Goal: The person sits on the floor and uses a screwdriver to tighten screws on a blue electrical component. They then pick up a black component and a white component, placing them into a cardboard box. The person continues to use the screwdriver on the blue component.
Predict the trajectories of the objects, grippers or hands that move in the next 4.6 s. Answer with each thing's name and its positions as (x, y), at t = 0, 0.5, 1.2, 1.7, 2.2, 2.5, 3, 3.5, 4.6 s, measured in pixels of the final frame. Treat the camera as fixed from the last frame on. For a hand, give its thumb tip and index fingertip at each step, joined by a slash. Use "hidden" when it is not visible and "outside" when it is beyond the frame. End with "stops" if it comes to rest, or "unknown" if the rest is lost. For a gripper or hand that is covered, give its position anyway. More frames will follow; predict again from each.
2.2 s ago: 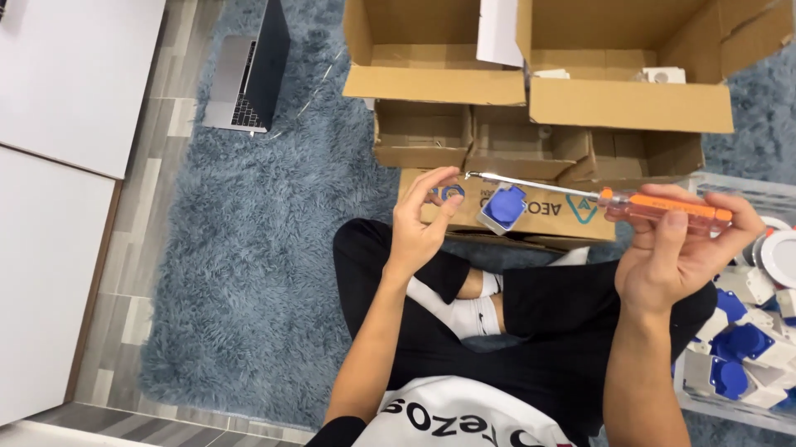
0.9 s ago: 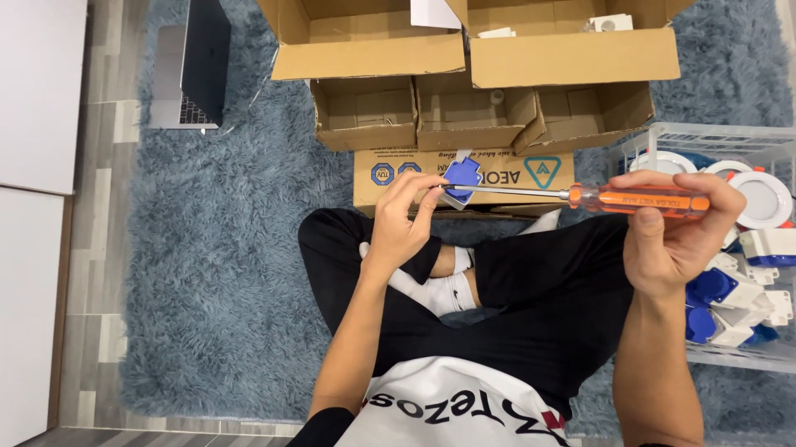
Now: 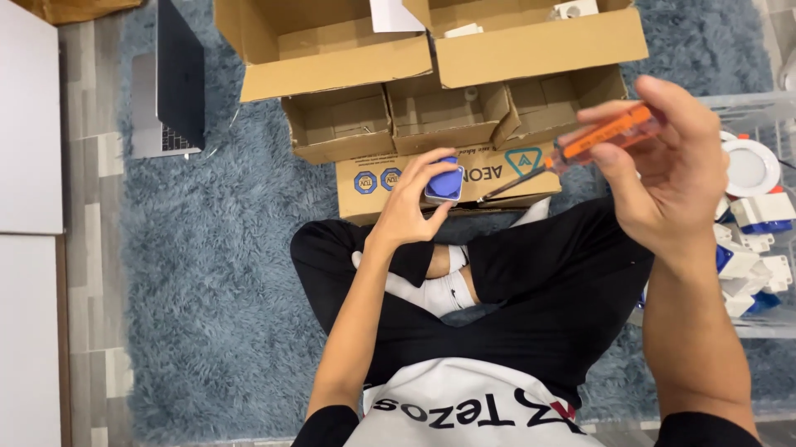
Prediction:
orange-handled screwdriver: (566, 153) (527, 129) (504, 123) (500, 121) (501, 122) (508, 124) (502, 126) (507, 127) (511, 123)
small metal screw: (475, 201) (472, 180) hidden hidden hidden hidden hidden hidden hidden
right hand: (603, 145)/(643, 88) (544, 115)/(569, 57) (476, 130)/(507, 65) (514, 131)/(500, 54) (466, 127)/(498, 66) (458, 141)/(508, 72) (509, 140)/(500, 58) (468, 130)/(508, 71) (462, 127)/(513, 70)

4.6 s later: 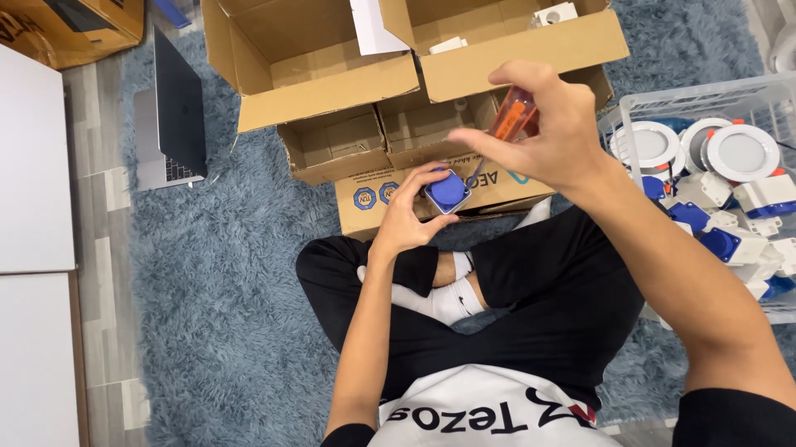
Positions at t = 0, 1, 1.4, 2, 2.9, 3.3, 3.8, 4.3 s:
orange-handled screwdriver: (501, 132) (495, 135) (491, 139) (491, 137) (485, 141) (483, 141) (492, 146) (488, 153)
right hand: (454, 139)/(498, 81) (452, 144)/(483, 87) (502, 147)/(471, 81) (454, 148)/(470, 102) (464, 152)/(461, 111) (452, 149)/(467, 93) (470, 135)/(480, 81) (491, 147)/(489, 81)

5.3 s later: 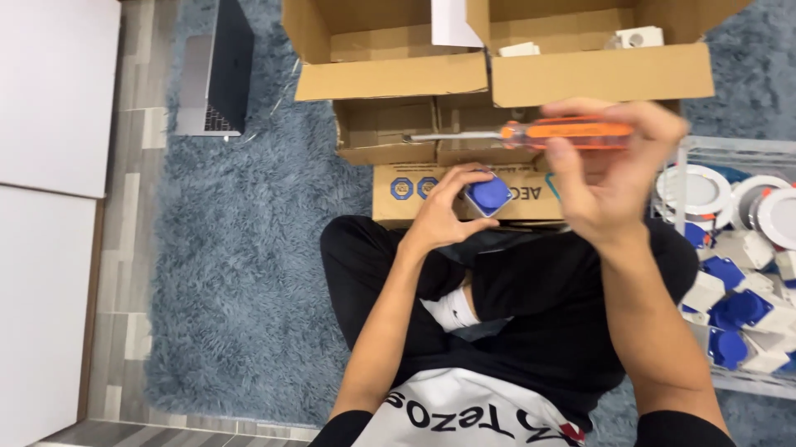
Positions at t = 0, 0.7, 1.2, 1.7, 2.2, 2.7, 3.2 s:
orange-handled screwdriver: (520, 134) (443, 123) (494, 108) (571, 146) (612, 248) (619, 271) (611, 277)
small metal screw: hidden hidden (399, 121) (426, 133) (474, 221) (477, 242) (477, 248)
left hand: (498, 223)/(491, 177) (499, 222)/(491, 177) (498, 222)/(493, 172) (489, 216)/(472, 175) (472, 236)/(473, 212) (479, 247)/(487, 237) (465, 248)/(480, 239)
right hand: (559, 138)/(610, 118) (445, 122)/(451, 92) (523, 104)/(554, 71) (631, 152)/(665, 141) (680, 264)/(706, 256) (688, 287)/(719, 280) (676, 297)/(716, 290)

